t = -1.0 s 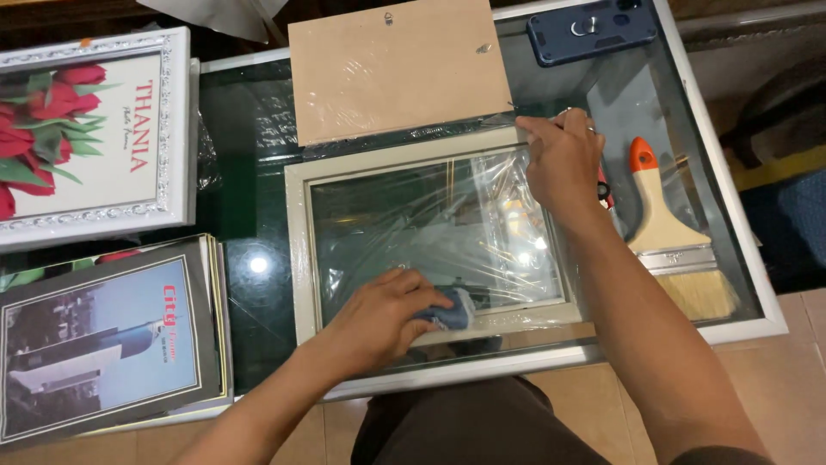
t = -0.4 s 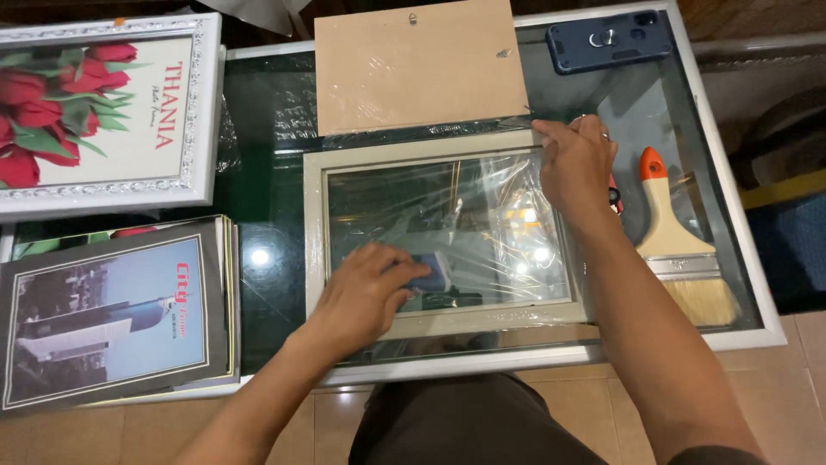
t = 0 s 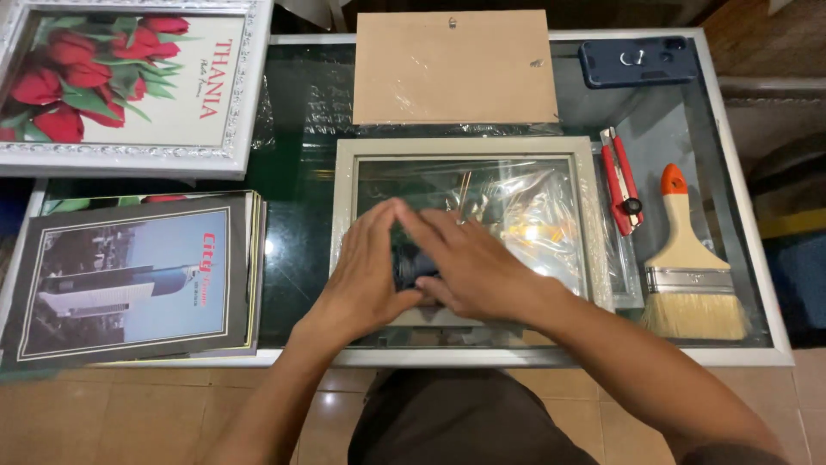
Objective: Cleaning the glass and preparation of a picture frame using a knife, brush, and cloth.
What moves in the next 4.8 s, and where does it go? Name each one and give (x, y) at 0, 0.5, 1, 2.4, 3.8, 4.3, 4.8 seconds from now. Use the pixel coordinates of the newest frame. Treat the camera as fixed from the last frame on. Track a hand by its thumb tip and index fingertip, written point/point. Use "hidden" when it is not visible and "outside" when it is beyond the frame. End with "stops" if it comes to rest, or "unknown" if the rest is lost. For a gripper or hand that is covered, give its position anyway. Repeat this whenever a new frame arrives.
small blue cloth: (412, 266) (371, 171) (374, 208) (406, 258) (466, 280) (393, 261) (428, 202)
left hand: (417, 296)/(400, 209) (415, 342)/(336, 242) (416, 345)/(336, 242) (412, 330)/(336, 236) (409, 336)/(338, 240) (402, 337)/(346, 242) (407, 336)/(346, 243)
right hand: (420, 281)/(399, 207) (388, 184)/(375, 150) (390, 219)/(372, 193) (416, 275)/(406, 265) (495, 313)/(463, 283) (409, 278)/(393, 261) (441, 219)/(422, 200)

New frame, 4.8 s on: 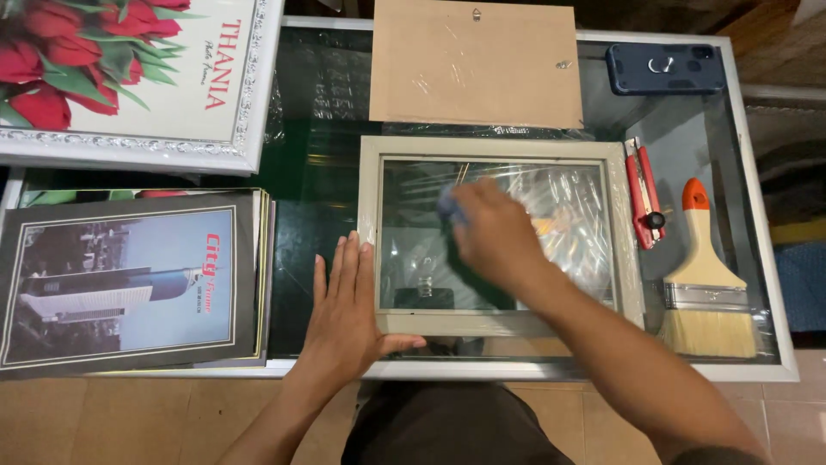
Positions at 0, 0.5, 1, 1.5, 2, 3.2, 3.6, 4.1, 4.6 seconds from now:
small blue cloth: (452, 207) (489, 182) (557, 229) (526, 271) (487, 290) (566, 186) (586, 216) (395, 200) (527, 174)
right hand: (464, 225)/(446, 204) (491, 192)/(488, 170) (566, 234)/(560, 213) (545, 285)/(525, 263) (499, 308)/(484, 288) (582, 190)/(576, 175) (598, 216)/(593, 198) (408, 209)/(392, 198) (533, 184)/(531, 179)

